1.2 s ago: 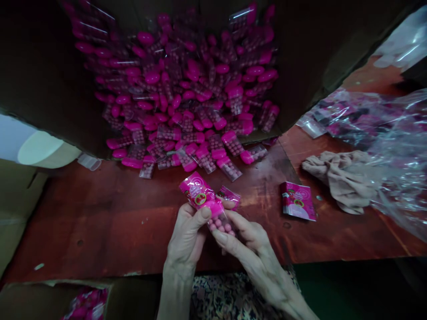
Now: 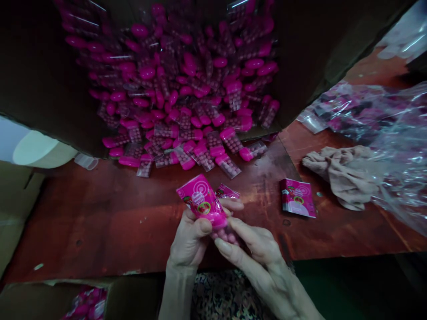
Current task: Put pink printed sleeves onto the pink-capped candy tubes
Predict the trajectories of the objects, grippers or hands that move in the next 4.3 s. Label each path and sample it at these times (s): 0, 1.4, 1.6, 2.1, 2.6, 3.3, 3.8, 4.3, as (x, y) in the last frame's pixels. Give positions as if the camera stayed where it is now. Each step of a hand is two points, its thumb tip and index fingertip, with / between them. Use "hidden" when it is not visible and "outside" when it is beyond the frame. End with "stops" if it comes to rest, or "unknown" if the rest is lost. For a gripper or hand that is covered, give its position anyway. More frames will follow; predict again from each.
pink-capped candy tube: (223, 230) (224, 226) (229, 231) (229, 229) (222, 220) (209, 223) (193, 227) (199, 228)
pink printed sleeve: (201, 201) (201, 198) (206, 206) (209, 202) (208, 196) (192, 203) (173, 207) (188, 207)
left hand: (215, 216)/(229, 210) (214, 207)/(228, 208) (222, 219)/(237, 220) (218, 215)/(236, 212) (206, 208)/(220, 203) (195, 213)/(208, 201) (192, 211)/(206, 211) (192, 228)/(208, 216)
right hand: (222, 240)/(209, 218) (222, 232)/(211, 223) (229, 234)/(215, 221) (225, 231)/(216, 227) (220, 225)/(215, 230) (205, 232)/(200, 230) (198, 237)/(189, 233) (202, 242)/(194, 244)

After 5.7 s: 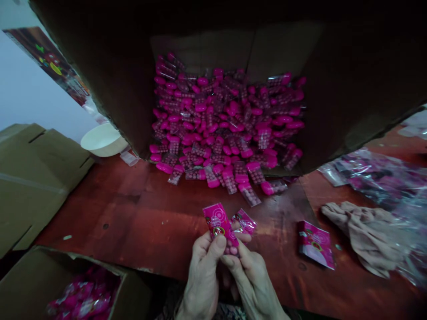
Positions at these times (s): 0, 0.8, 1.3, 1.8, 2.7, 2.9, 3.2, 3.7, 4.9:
pink-capped candy tube: (248, 190) (248, 190) (248, 190) (248, 190) (248, 190) (248, 190) (248, 190) (248, 190) (239, 222)
pink printed sleeve: (244, 222) (244, 222) (244, 222) (244, 222) (251, 233) (252, 232) (246, 224) (240, 225) (207, 202)
right hand: (222, 251)/(211, 248) (353, 233)/(370, 223) unknown

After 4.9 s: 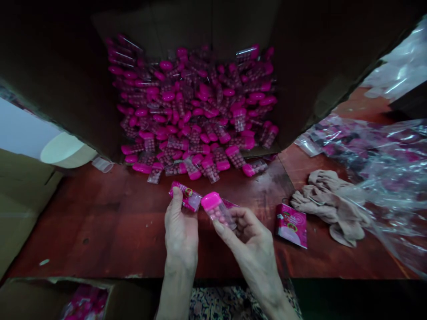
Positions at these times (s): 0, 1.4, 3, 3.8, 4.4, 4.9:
pink-capped candy tube: (218, 212) (225, 212) (223, 224) (104, 247) hidden hidden
pink printed sleeve: (185, 196) (211, 185) (217, 211) (99, 255) hidden hidden
pink printed sleeve: (230, 205) (230, 205) (230, 205) (230, 205) (228, 210) (220, 217)
left hand: (176, 188)/(182, 189) (216, 196)/(223, 194) (223, 227)/(225, 225) (161, 239)/(162, 228) unknown
right hand: (218, 220)/(223, 217) (227, 224)/(226, 210) (211, 237)/(216, 228) (251, 214)/(251, 208) (233, 215)/(228, 211) (231, 221)/(224, 217)

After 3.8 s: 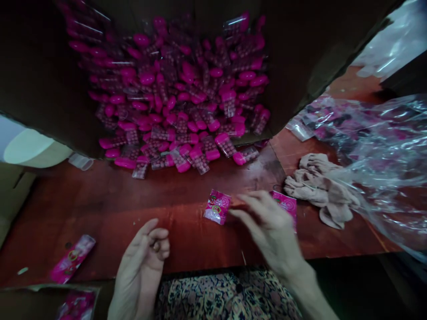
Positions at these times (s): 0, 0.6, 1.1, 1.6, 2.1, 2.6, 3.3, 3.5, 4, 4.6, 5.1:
pink-capped candy tube: (246, 156) (246, 156) (246, 156) (246, 156) (246, 156) (238, 166) (212, 207) (211, 207) (217, 204) (217, 205) (218, 208)
pink printed sleeve: (218, 206) (218, 202) (208, 210) (202, 211) (199, 214) (184, 196) (185, 189) (191, 183) (197, 182) (199, 182) (201, 191)
right hand: (241, 204)/(240, 198) (223, 206)/(218, 202) (220, 212)/(213, 209) (208, 220)/(210, 233) (212, 218)/(206, 219) (243, 174)/(237, 164) (206, 208)/(212, 201) (208, 209)/(213, 201) (210, 211)/(218, 197) (207, 210)/(210, 209) (209, 212)/(211, 215)

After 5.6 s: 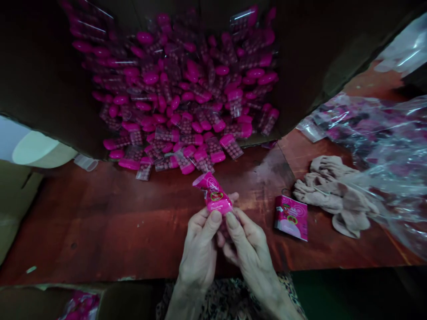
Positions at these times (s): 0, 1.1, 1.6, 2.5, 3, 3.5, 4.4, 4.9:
pink-capped candy tube: (223, 215) (219, 221) (228, 213) (222, 218) (215, 215) (211, 221) (209, 216) hidden
pink printed sleeve: (213, 193) (202, 215) (206, 200) (200, 200) (190, 199) (191, 201) (196, 203) hidden
left hand: (221, 208)/(229, 199) (186, 204)/(199, 202) (214, 208)/(214, 205) (211, 208)/(214, 208) (201, 208)/(211, 207) (205, 208)/(213, 206) (199, 212)/(214, 204) unknown
right hand: (224, 215)/(222, 231) (225, 211)/(217, 211) (222, 215)/(221, 218) (218, 224)/(218, 214) (221, 223)/(215, 236) (216, 230)/(207, 238) (211, 226)/(203, 235) (259, 213)/(262, 196)

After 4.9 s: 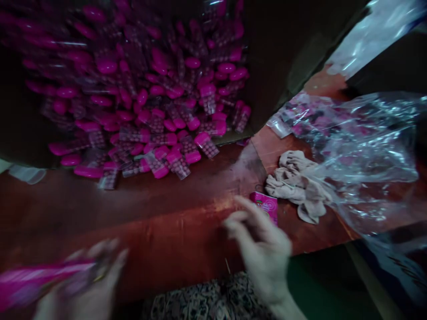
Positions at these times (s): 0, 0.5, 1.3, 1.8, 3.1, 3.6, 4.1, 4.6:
pink printed sleeve: hidden (267, 212) (267, 210) (271, 205) (209, 230) (212, 224) (215, 219) (209, 231)
right hand: (234, 215)/(236, 196) (298, 192)/(292, 188) (271, 225)/(264, 213) (285, 227)/(275, 216) (210, 220)/(207, 234) (192, 207)/(190, 218) (210, 184)/(222, 201) (197, 193)/(206, 209)

